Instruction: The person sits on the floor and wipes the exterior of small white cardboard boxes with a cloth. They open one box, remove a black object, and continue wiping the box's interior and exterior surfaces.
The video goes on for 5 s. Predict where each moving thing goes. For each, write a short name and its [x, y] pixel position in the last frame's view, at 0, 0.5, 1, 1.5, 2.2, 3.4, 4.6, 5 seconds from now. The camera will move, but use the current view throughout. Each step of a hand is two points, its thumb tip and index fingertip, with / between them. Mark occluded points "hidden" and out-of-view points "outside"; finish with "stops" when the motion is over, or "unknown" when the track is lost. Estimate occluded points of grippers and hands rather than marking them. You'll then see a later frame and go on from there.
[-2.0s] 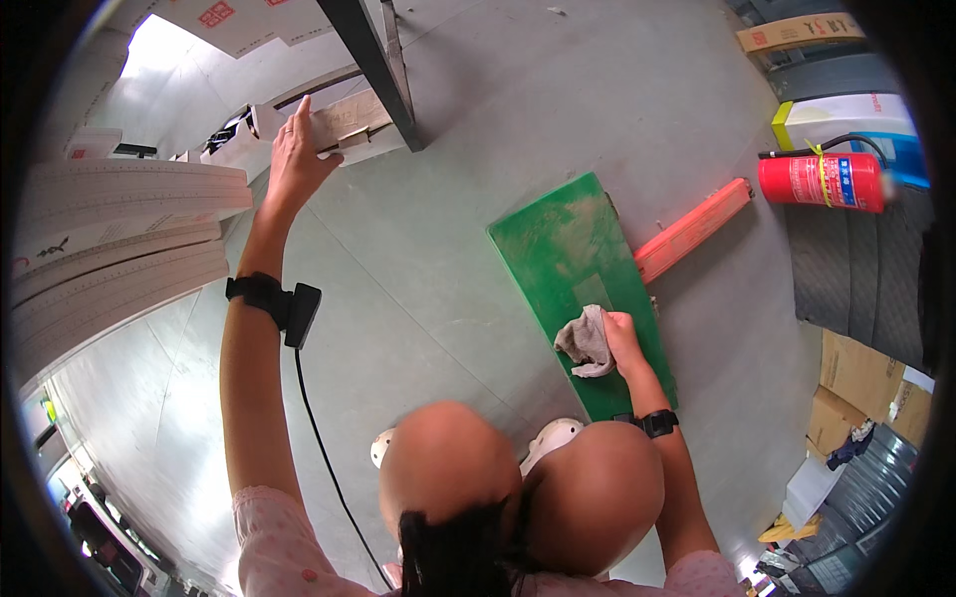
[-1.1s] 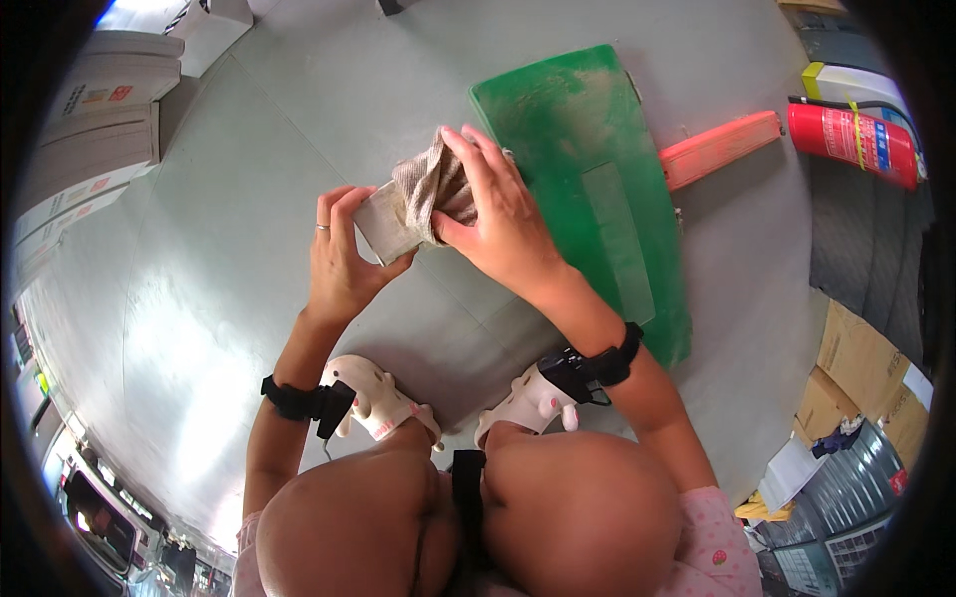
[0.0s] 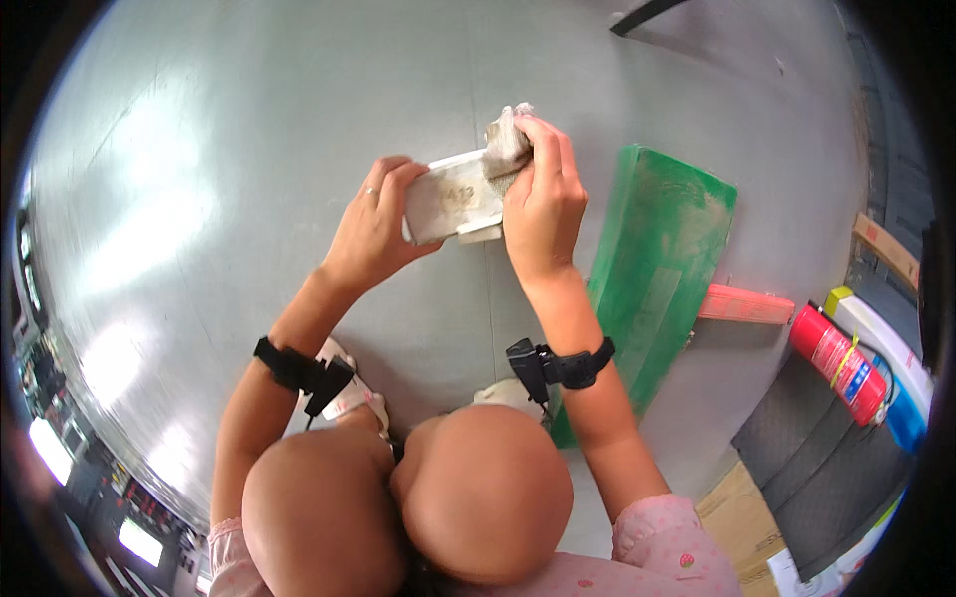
grey cleaning cloth: [506, 142] [593, 169] [538, 208] [464, 208] [467, 327] [479, 200] [475, 271] [451, 184]
left hand: [432, 235]/[423, 167] [424, 233]/[411, 158] [443, 236]/[392, 138] [436, 232]/[417, 155] [427, 311]/[413, 300] [466, 164]/[449, 154] [429, 308]/[416, 293] [383, 247]/[365, 252]
right hand: [533, 155]/[522, 126] [630, 189]/[626, 154] [436, 212]/[429, 172] [485, 256]/[482, 246] [475, 323]/[479, 296] [502, 192]/[535, 150] [540, 235]/[549, 237] [392, 213]/[407, 184]

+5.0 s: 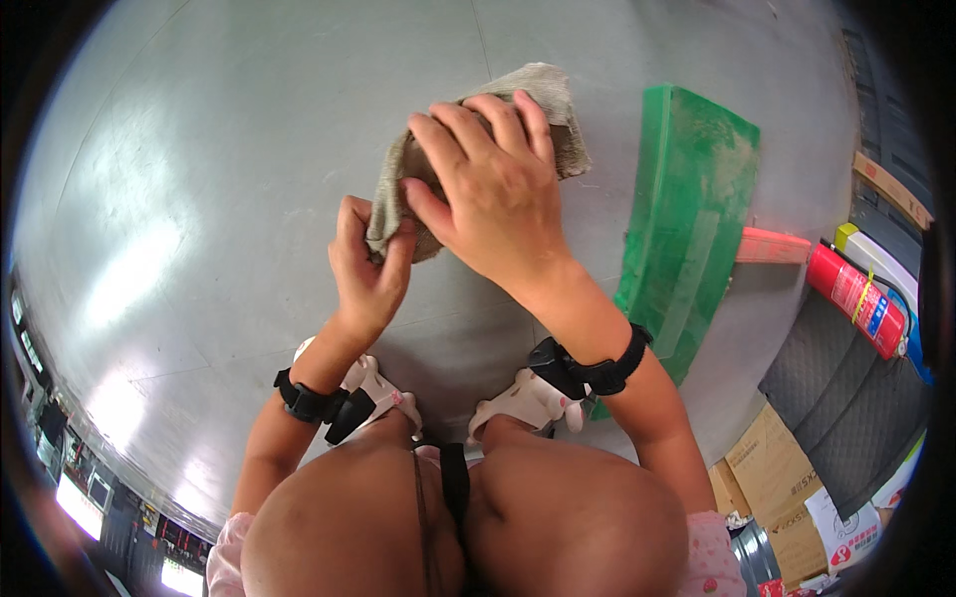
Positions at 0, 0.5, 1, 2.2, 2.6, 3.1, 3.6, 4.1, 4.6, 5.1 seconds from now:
grey cleaning cloth: [478, 134] [402, 154] [499, 136] [525, 213] [608, 264] [596, 236] [638, 178] [509, 116] [586, 200] [486, 206]
white cardboard box labeled A13: [504, 144] [504, 144] [504, 144] [504, 144] [504, 144] [504, 144] [479, 137] [428, 120] [409, 140] [411, 209]
left hand: [402, 219]/[381, 227] [396, 176]/[374, 180] [482, 138]/[458, 113] [470, 263]/[472, 247] [494, 276]/[510, 273] [476, 204]/[544, 114] [430, 132]/[399, 101] [417, 139]/[410, 128] [355, 158]/[352, 135] [414, 247]/[386, 167]
right hand: [414, 174]/[429, 136] [401, 116]/[420, 124] [535, 53]/[549, 77] [572, 203]/[579, 183] [676, 272]/[693, 266] [632, 224]/[643, 218] [658, 197]/[651, 160] [429, 219]/[439, 152] [628, 204]/[608, 193] [493, 208]/[500, 125]

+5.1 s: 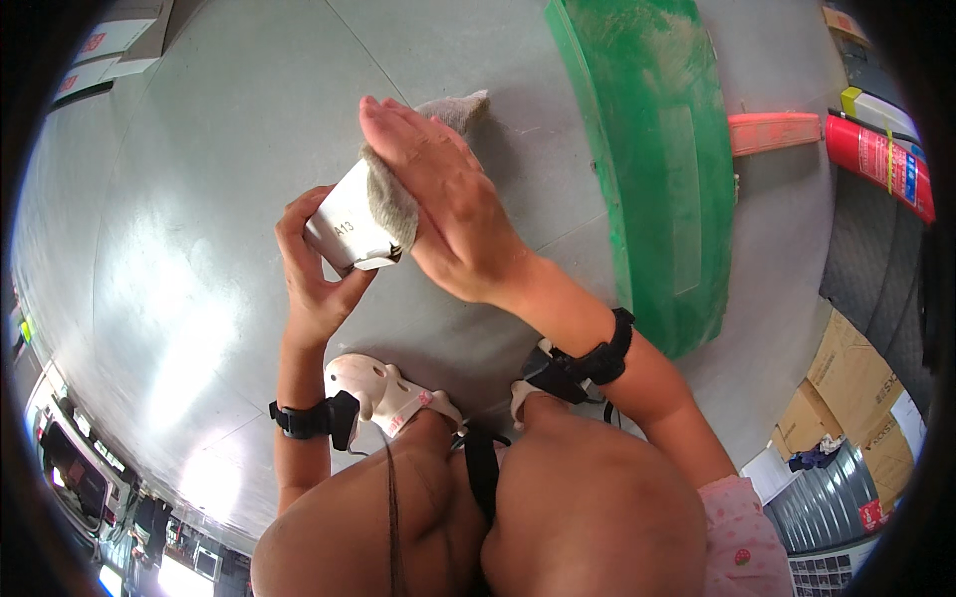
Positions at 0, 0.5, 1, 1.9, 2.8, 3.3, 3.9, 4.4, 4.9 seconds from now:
grey cleaning cloth: [391, 194] [440, 122] [472, 168] [369, 179] [303, 237] [377, 155] [434, 132] [451, 192] [411, 204]
white cardboard box labeled A13: [353, 221] [394, 215] [389, 237] [360, 235] [390, 219] [363, 231] [373, 218] [353, 226] [330, 221]
left hand: [379, 252]/[320, 193] [363, 261]/[345, 200] [346, 282]/[359, 282] [304, 246]/[314, 222] [358, 239]/[271, 191] [360, 231]/[287, 177] [306, 212]/[308, 189] [288, 231]/[292, 203] [272, 231]/[273, 210]
right hand: [403, 193]/[369, 118] [448, 185]/[432, 129] [479, 196]/[441, 157] [390, 168]/[355, 137] [295, 231]/[297, 212] [376, 143]/[386, 135] [422, 120]/[438, 112] [411, 233]/[420, 234] [370, 249]/[369, 248]

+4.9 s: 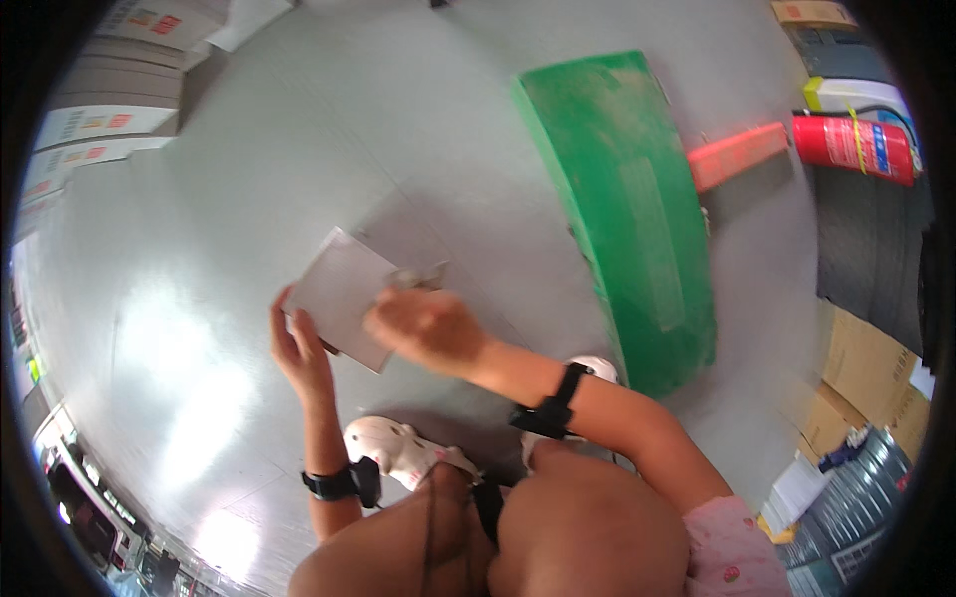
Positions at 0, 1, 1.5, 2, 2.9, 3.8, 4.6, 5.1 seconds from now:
grey cleaning cloth: [414, 281] [466, 255] [460, 260] [458, 257] [466, 244] [370, 250] [413, 237] [411, 259]
white cardboard box labeled A13: [345, 298] [227, 322] stops
open torn white cardboard box: [251, 18] [251, 18] [252, 4] [252, 39] [300, 228] [346, 280] [367, 266] [362, 282]
left hand: [294, 307]/[293, 287] [277, 112]/[273, 78] [272, 20]/outside [243, 47]/[256, 11] [330, 289]/[320, 264] [329, 286]/[314, 291] [355, 270]/[340, 274] [338, 289]/[322, 297]
right hand: [381, 322]/[381, 321] [455, 239]/[463, 238] [446, 246]/[454, 245] [445, 244]/[454, 243] [459, 217]/[464, 219] [377, 256]/[385, 255] [412, 226]/[425, 223] [417, 235]/[429, 233]

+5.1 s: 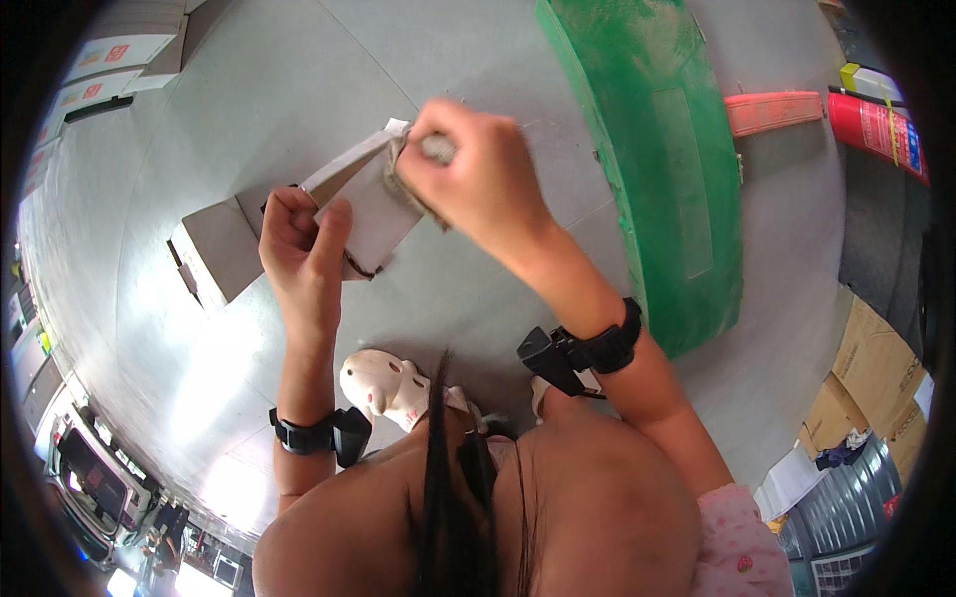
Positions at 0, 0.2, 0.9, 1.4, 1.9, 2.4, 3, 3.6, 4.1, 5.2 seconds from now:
grey cleaning cloth: [415, 167] [442, 174] [525, 143] [406, 211] [360, 231] [421, 167] [449, 174] [438, 184] [384, 159] [410, 179]
open torn white cardboard box: [364, 201] [381, 200] [379, 199] [362, 197] [358, 191] [368, 204] [364, 206] [358, 212] [371, 199] [385, 195]
left hand: [333, 201]/[315, 212] [363, 203]/[343, 207] [366, 244]/[348, 238] [388, 261]/[370, 276] [376, 265]/[362, 282] [374, 271]/[360, 288] [363, 269]/[349, 288] [341, 237]/[308, 235] [384, 227]/[361, 206] [379, 223]/[353, 206]
right hand: [423, 140]/[436, 140] [438, 161]/[449, 159] [544, 118]/[545, 113] [415, 213]/[418, 198] [381, 217]/[385, 203] [438, 148]/[440, 139] [463, 160]/[464, 149] [463, 162]/[454, 144] [390, 148]/[403, 140] [410, 179]/[415, 175]

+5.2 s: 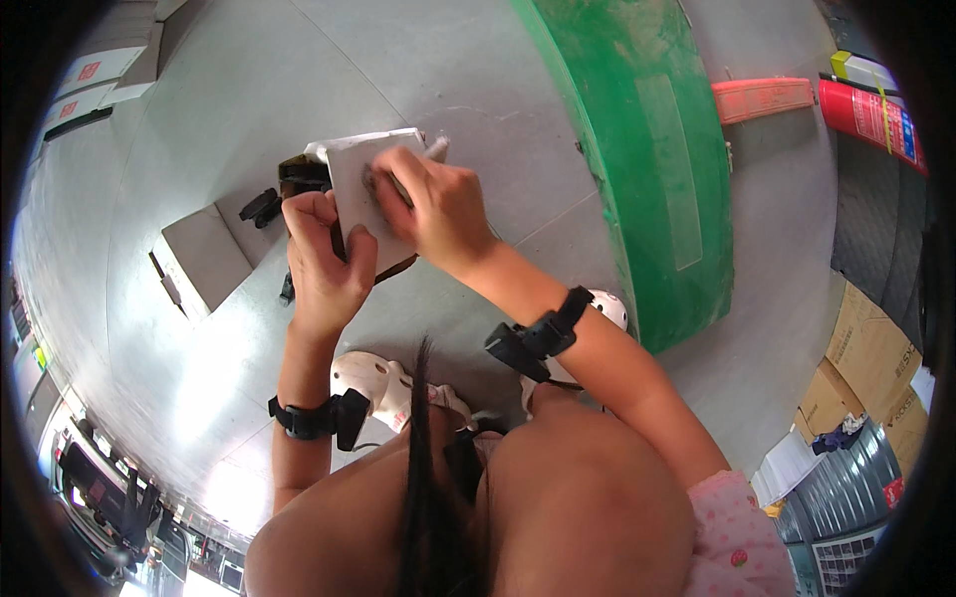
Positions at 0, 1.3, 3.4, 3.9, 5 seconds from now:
grey cleaning cloth: [382, 181] [458, 166] [432, 190] [450, 223] [430, 227]
open torn white cardboard box: [358, 199] [371, 198] [351, 190] [361, 187] [361, 235]
left hand: [354, 227]/[327, 211] [362, 230]/[340, 209] [403, 220]/[391, 189] [414, 204]/[409, 175] [400, 279]/[391, 269]
right hand: [383, 181]/[388, 176] [450, 154]/[460, 151] [409, 179]/[421, 168] [440, 189]/[451, 183] [441, 218]/[434, 197]

